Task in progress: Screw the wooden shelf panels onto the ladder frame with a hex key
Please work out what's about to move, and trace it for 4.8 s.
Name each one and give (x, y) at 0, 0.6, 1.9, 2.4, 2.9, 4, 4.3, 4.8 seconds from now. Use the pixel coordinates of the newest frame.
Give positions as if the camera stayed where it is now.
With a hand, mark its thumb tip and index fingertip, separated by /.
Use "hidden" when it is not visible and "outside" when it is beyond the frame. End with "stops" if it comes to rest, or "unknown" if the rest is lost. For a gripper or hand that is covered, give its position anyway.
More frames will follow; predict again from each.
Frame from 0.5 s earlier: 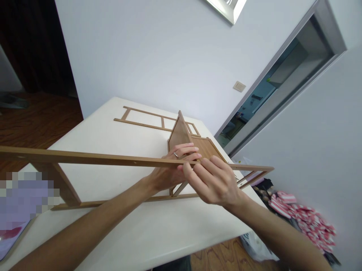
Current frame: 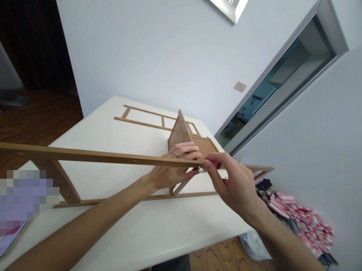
right hand: (207, 161)/(205, 162) (202, 170)/(197, 160) (204, 172)/(200, 155) (208, 170)/(200, 156) (208, 169)/(202, 154) (208, 172)/(217, 165) (214, 172)/(218, 165) (213, 171)/(217, 167)

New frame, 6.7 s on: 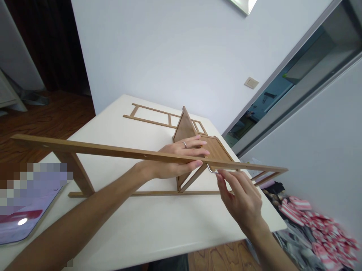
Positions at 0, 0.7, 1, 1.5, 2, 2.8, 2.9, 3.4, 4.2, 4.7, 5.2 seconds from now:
right hand: (219, 175)/(217, 173) (215, 177)/(213, 179) (216, 178)/(213, 178) (212, 179)/(209, 181) (209, 180)/(206, 182) (208, 180)/(205, 185) (207, 181)/(204, 187) (202, 181)/(198, 185) (210, 181)/(201, 178) (204, 181)/(205, 178) (201, 178)/(202, 178)

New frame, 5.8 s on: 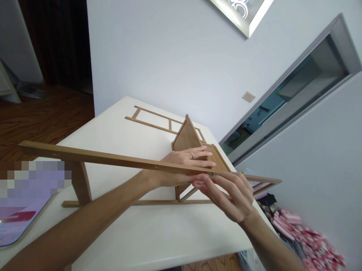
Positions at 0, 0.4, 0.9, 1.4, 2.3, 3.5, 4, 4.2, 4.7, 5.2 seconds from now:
silver L-shaped hex key: (208, 181) (206, 182) (202, 182) (203, 180) hidden (216, 180) stops
right hand: (200, 180)/(202, 181) (199, 182)/(200, 181) (200, 182)/(205, 181) (201, 178)/(213, 188) (212, 171)/(216, 179) (224, 173)/(219, 168) (225, 174)/(220, 169) (224, 174)/(220, 170) (220, 178)/(223, 169) (221, 180)/(224, 170)

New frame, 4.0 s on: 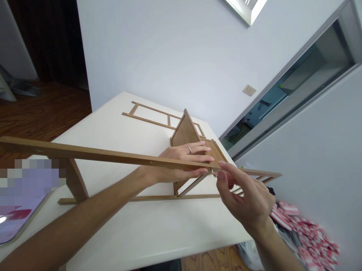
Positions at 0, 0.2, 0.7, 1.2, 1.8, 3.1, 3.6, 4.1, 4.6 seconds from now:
right hand: (224, 168)/(219, 163) (223, 169)/(219, 164) (219, 172)/(222, 163) (220, 174)/(223, 164) (221, 174)/(227, 165) (220, 177)/(232, 169) (224, 177)/(233, 167) (222, 176)/(233, 168) (221, 177)/(226, 175)

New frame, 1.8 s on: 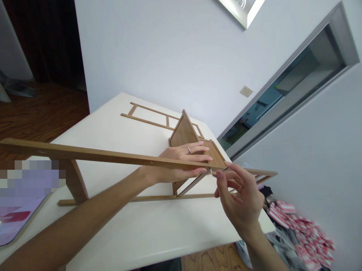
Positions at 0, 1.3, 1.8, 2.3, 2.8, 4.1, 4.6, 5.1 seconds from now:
silver L-shaped hex key: (218, 173) (220, 174) (219, 175) (218, 177) (218, 178) (213, 179) stops
right hand: (219, 174)/(225, 165) (218, 177)/(230, 168) (222, 176)/(230, 166) (220, 175)/(230, 168) (219, 177)/(224, 175) (214, 180)/(213, 184) (212, 180)/(211, 188) (209, 181)/(208, 191)

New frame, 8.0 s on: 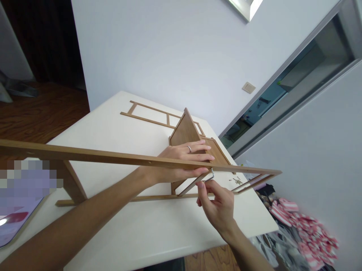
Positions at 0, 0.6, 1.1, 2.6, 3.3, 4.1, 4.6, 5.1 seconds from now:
silver L-shaped hex key: (209, 179) (208, 178) (207, 179) (207, 178) (206, 178) (204, 180) (204, 179) (201, 179)
right hand: (199, 182)/(199, 194) (198, 181)/(197, 195) (196, 180)/(195, 193) (196, 181)/(193, 192) (194, 183)/(198, 191) (202, 180)/(201, 178) (202, 176)/(206, 176) (195, 175)/(210, 174)

